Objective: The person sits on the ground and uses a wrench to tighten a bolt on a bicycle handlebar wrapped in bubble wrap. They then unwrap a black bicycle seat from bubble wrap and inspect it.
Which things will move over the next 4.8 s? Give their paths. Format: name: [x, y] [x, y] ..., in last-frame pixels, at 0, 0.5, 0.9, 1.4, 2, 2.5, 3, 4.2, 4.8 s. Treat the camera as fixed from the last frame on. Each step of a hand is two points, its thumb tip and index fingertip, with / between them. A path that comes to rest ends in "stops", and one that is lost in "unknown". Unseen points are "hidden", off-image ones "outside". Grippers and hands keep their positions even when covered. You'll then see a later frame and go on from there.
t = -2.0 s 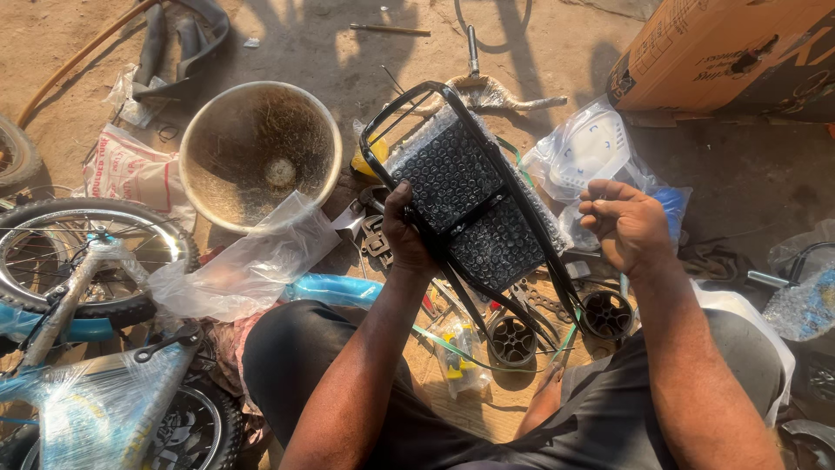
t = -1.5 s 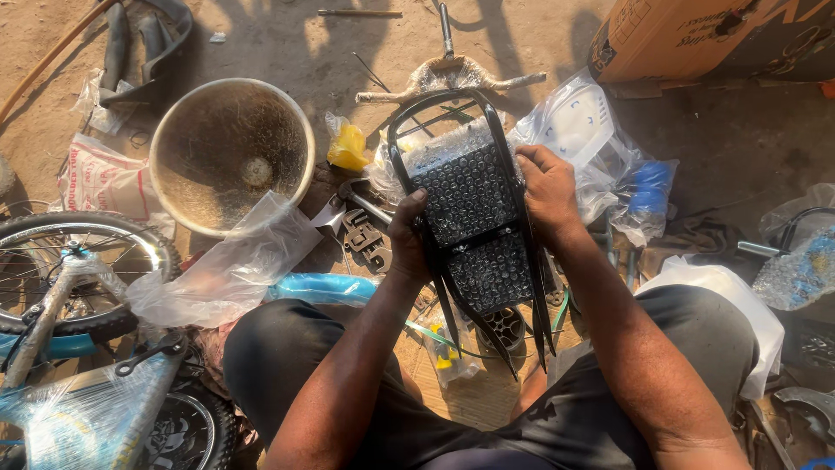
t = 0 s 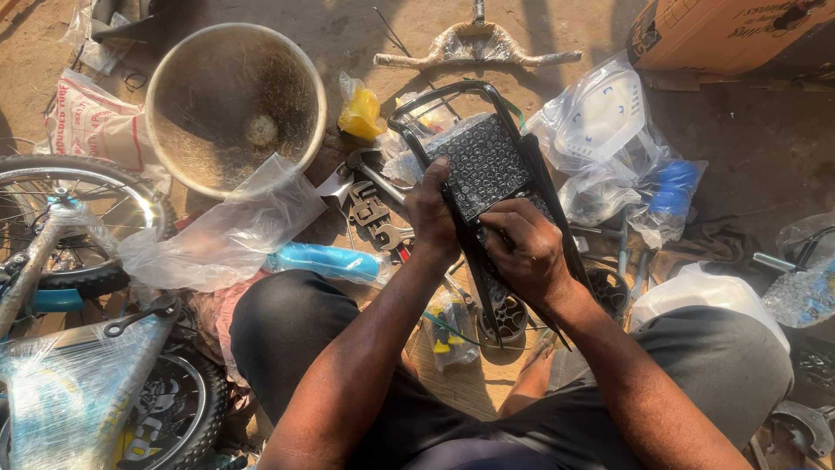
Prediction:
black bicycle carrier rack with bubble-wrapped seat: [488, 196] [487, 192] [487, 192] [484, 190] [482, 184] [481, 186] [488, 182] [475, 178] [486, 189]
left hand: [440, 166]/[456, 175] [437, 166]/[451, 173] [435, 167]/[451, 176] [433, 162]/[449, 168] [430, 160]/[444, 165] [429, 163]/[444, 169] [443, 159]/[450, 168] [426, 162]/[439, 164] [441, 164]/[442, 168]
right hand: [490, 227]/[489, 216] [474, 219]/[485, 215] [479, 225]/[476, 210] [473, 217]/[492, 223] [507, 232]/[493, 222] [498, 230]/[491, 221] [470, 205]/[485, 203] [471, 214]/[479, 207] [577, 179]/[565, 159]

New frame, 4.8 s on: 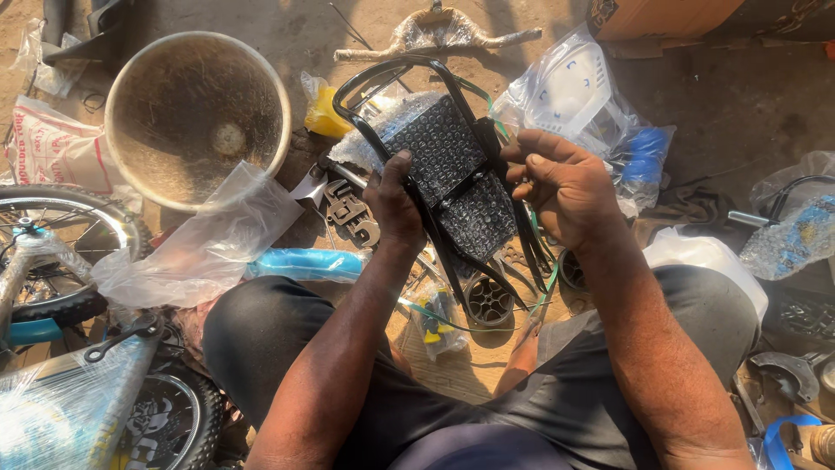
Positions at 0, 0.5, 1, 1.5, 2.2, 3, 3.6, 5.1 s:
black bicycle carrier rack with bubble-wrapped seat: [450, 175] [448, 185] [447, 184] [449, 181] [444, 175] [440, 173] [435, 171] [499, 170]
left hand: [402, 154]/[405, 158] [405, 161]/[407, 165] [415, 166]/[414, 175] [415, 167]/[413, 173] [418, 175]/[412, 180] [410, 178]/[403, 183] [416, 178]/[408, 180] [465, 232]/[460, 203]
right hand: [536, 156]/[523, 137] [505, 179]/[497, 161] [483, 181]/[485, 173] [479, 183]/[481, 179] [473, 178]/[485, 188] [493, 200]/[492, 196] [502, 192]/[483, 161] [562, 130]/[527, 140]

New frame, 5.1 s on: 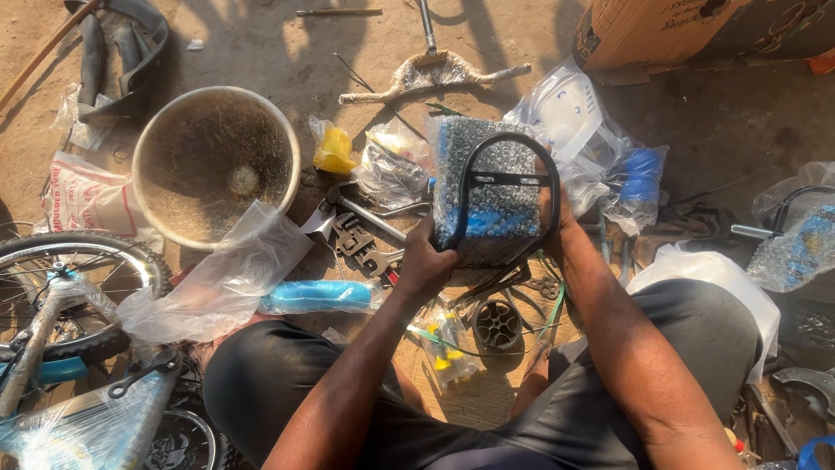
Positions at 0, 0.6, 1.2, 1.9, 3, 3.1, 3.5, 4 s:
black bicycle carrier rack with bubble-wrapped seat: [492, 193] [468, 204] [473, 206] [463, 194] [469, 193] stops
left hand: [462, 253]/[456, 226] [436, 230]/[412, 188] [449, 229]/[412, 191] [449, 212]/[425, 193] [452, 206]/[448, 207] stops
right hand: [549, 153]/[518, 164] [510, 177]/[487, 189] [519, 184]/[490, 197] [534, 176]/[528, 166] [457, 210]/[459, 205] [459, 211]/[457, 203] [455, 209]/[460, 206] [487, 203]/[472, 201]

